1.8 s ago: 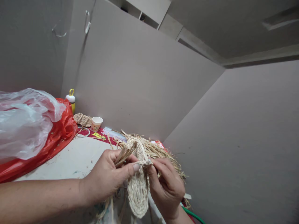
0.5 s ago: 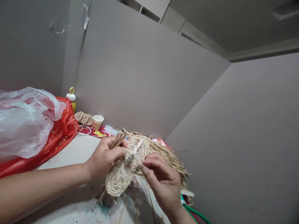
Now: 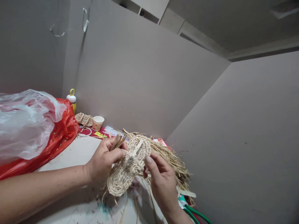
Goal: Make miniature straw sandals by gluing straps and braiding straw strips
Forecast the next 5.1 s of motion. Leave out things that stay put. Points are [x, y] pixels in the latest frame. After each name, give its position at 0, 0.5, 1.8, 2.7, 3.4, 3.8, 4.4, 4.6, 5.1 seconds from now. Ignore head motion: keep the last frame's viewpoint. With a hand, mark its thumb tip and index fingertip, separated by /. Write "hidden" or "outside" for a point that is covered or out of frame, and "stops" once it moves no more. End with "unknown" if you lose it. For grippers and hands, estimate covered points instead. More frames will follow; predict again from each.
miniature woven straw sandal: [129, 166] [132, 161] [137, 157] [135, 158] [139, 156] [136, 148] [135, 150] [137, 148] [157, 145]
small bunch of straw strips: [116, 145] [117, 150] [113, 149] [114, 146] [116, 151] [114, 147] [114, 147] [113, 149] [110, 166]
left hand: [125, 153]/[125, 154] [126, 157]/[126, 159] [130, 151]/[131, 148] [128, 143]/[128, 150] [132, 153]/[127, 159] [129, 148]/[126, 152] [131, 149]/[126, 156] [128, 147]/[125, 154] [128, 160]/[128, 160]
right hand: [147, 158]/[144, 157] [147, 160]/[146, 166] [148, 165]/[143, 159] [149, 155]/[145, 152] [155, 149]/[151, 153] [139, 158]/[139, 166] [136, 161]/[138, 172] [139, 156]/[141, 167] [154, 146]/[152, 146]

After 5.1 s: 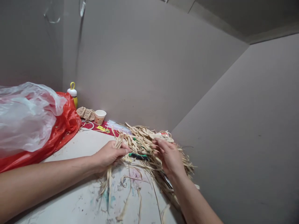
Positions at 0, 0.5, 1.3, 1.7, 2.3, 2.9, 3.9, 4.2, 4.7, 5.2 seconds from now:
small bunch of straw strips: [112, 159] [117, 170] [112, 155] [116, 151] [120, 149] [117, 155] [119, 154] stops
left hand: [130, 152]/[131, 153] [138, 177]/[129, 173] [122, 137]/[121, 147] [122, 139]/[122, 147] [120, 139]/[121, 142] [126, 143]/[125, 151] [126, 143]/[122, 145] [125, 145]/[121, 145] [122, 142]/[119, 141] [125, 142]/[117, 144]
right hand: [157, 139]/[156, 139] [128, 157]/[126, 161] [120, 136]/[121, 138] [121, 139]/[121, 143] [134, 137]/[135, 141] [124, 139]/[125, 147] [124, 140]/[129, 146] [123, 140]/[128, 147] [125, 139]/[128, 146] [125, 139]/[126, 144]

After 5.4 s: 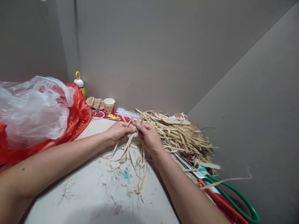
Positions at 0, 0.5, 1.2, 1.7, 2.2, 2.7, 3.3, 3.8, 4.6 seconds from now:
small bunch of straw strips: [132, 138] [134, 136] [132, 136] [134, 134] [139, 133] [139, 133] [137, 135] [135, 137] [131, 130]
left hand: [140, 129]/[131, 132] [137, 128]/[130, 130] [137, 127]/[136, 128] [136, 129]/[135, 131] [129, 122]/[131, 126] [136, 122]/[137, 125] [137, 126]/[137, 128] [137, 125]/[138, 126] [135, 121]/[133, 124]
right hand: [136, 123]/[140, 131] [137, 123]/[141, 128] [139, 123]/[141, 126] [136, 125]/[138, 125] [156, 122]/[158, 123] [139, 123]/[143, 125] [135, 124]/[139, 127] [137, 123]/[140, 127] [141, 121]/[137, 124]

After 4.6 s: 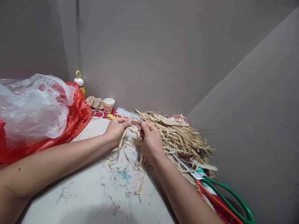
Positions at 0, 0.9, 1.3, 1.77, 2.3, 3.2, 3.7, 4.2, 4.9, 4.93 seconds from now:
small bunch of straw strips: [131, 131] [130, 137] [130, 136] [132, 136] [132, 135] [133, 137] [133, 134] [140, 135] [139, 143] [139, 143]
left hand: [135, 122]/[133, 124] [135, 124]/[134, 124] [135, 127]/[135, 127] [133, 127]/[134, 127] [134, 127]/[135, 128] [138, 129]/[139, 132] [141, 127]/[137, 136] [139, 130]/[136, 135] [137, 134]/[136, 138] [137, 134]/[136, 138]
right hand: [141, 121]/[136, 124] [135, 125]/[134, 126] [134, 126]/[133, 129] [133, 126]/[132, 128] [134, 126]/[135, 126] [136, 126]/[138, 127] [138, 125]/[138, 127] [143, 121]/[145, 122] outside outside

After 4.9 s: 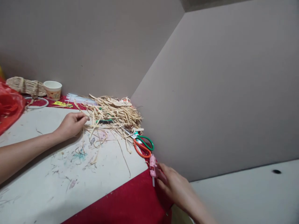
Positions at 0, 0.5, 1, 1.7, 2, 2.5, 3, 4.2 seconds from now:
small bunch of straw strips: [92, 127] [92, 128] [91, 127] [84, 128] [85, 128] [86, 128] [93, 133] [94, 141]
pink hot glue gun: [154, 167] [157, 172] [182, 153] [112, 132] [116, 131] [118, 130] [125, 135] [123, 140]
left hand: [89, 119]/[89, 123] [88, 121]/[87, 125] [87, 121]/[87, 125] [84, 118]/[84, 124] [84, 117]/[85, 121] [86, 118]/[87, 122] [97, 125]/[96, 131] [99, 132]/[95, 140]
right hand: [161, 178]/[154, 168] [162, 180]/[160, 172] [180, 159]/[175, 149] [113, 146]/[110, 133] [115, 146]/[111, 133] [119, 143]/[116, 135] [120, 137]/[117, 145] [115, 146]/[118, 154]

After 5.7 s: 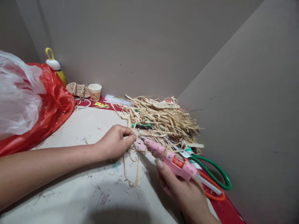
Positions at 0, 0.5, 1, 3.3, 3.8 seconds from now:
small bunch of straw strips: [128, 149] [129, 148] [129, 149] [128, 142] [131, 148]
pink hot glue gun: [172, 161] [173, 162] hidden [178, 166] [194, 204]
left hand: [134, 138]/[132, 147] [136, 138]/[138, 144] [137, 138]/[137, 145] [133, 130]/[134, 135] [139, 131]/[139, 137]

